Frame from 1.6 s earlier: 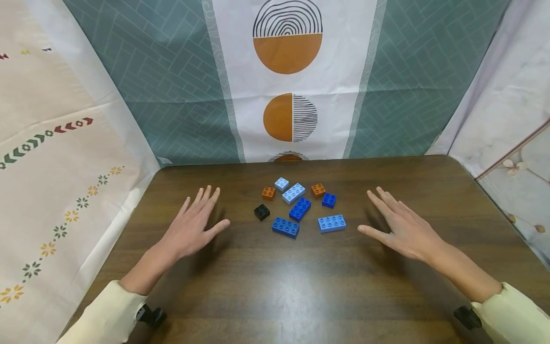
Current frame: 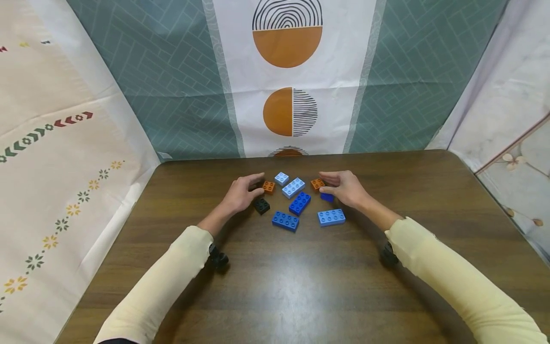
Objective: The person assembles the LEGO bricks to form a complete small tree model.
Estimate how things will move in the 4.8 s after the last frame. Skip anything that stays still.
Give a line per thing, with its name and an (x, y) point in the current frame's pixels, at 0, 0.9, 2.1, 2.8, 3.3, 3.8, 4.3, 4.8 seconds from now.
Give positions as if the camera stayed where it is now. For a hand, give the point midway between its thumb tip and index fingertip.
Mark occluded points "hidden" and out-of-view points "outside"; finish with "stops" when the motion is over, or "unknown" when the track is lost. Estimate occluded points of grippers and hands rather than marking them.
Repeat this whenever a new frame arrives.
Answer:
orange 2x2 brick: (268, 186) (268, 183) (288, 207) (295, 227) (296, 233) stops
orange 2x2 brick: (317, 183) (314, 185) (307, 221) (301, 238) (298, 243) stops
left hand: (261, 182) (263, 181) (283, 207) (290, 228) (292, 233) stops
right hand: (318, 181) (314, 181) (307, 219) (299, 235) stops

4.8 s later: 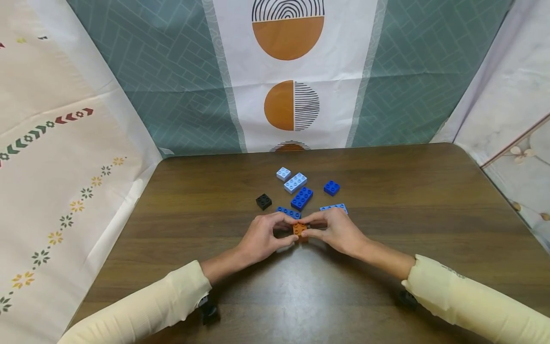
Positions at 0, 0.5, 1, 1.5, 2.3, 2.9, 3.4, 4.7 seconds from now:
right hand: (297, 229) (298, 230) (299, 230) (299, 230) (299, 230) (297, 226) (301, 192) (295, 192)

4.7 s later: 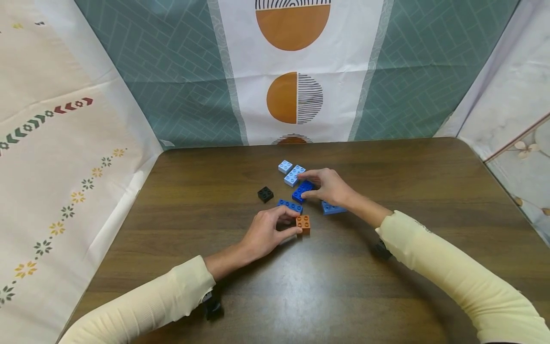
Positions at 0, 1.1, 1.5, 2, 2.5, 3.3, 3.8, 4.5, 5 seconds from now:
black 2x2 brick: (266, 194) (265, 194) (267, 190) (286, 193) (306, 208) (304, 220) stops
right hand: (297, 186) (262, 191) (265, 189) (284, 191) (304, 208) (302, 221) stops

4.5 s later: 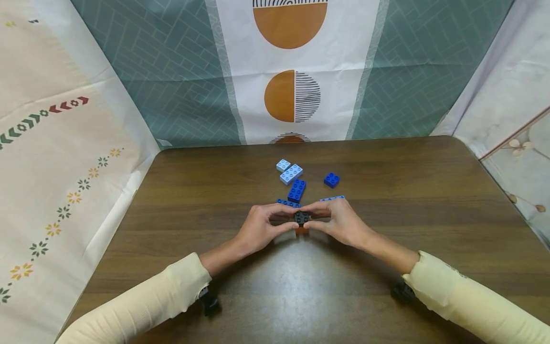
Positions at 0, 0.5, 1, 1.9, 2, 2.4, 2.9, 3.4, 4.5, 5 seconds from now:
left hand: (296, 219) (296, 219) (296, 221) (293, 213) (290, 206) (283, 196) (282, 201) (283, 203) (277, 204) (279, 209)

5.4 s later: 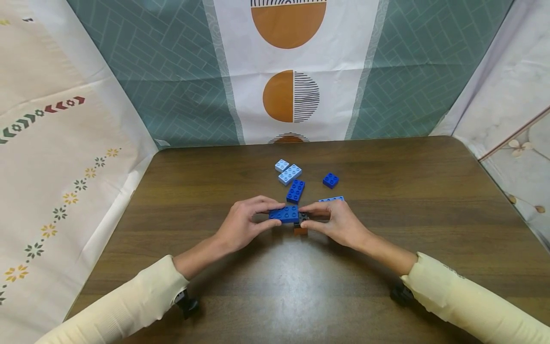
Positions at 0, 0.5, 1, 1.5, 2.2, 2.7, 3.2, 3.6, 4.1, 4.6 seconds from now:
left hand: (280, 215) (283, 218) (283, 218) (282, 218) (292, 217) stops
right hand: (298, 219) (298, 219) (295, 215) (293, 216) (294, 216) (295, 215) (314, 183) (326, 179) (325, 198) (324, 204)

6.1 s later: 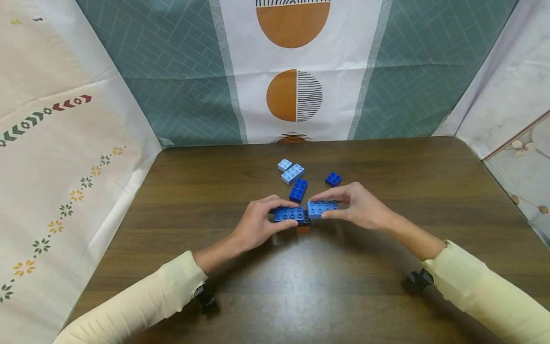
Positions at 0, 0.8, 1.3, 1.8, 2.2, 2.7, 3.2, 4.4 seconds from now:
left hand: (295, 216) (295, 215) (296, 215) (295, 215) (295, 215) (285, 197) (292, 191) (291, 185)
right hand: (313, 210) (303, 214) (300, 215) stops

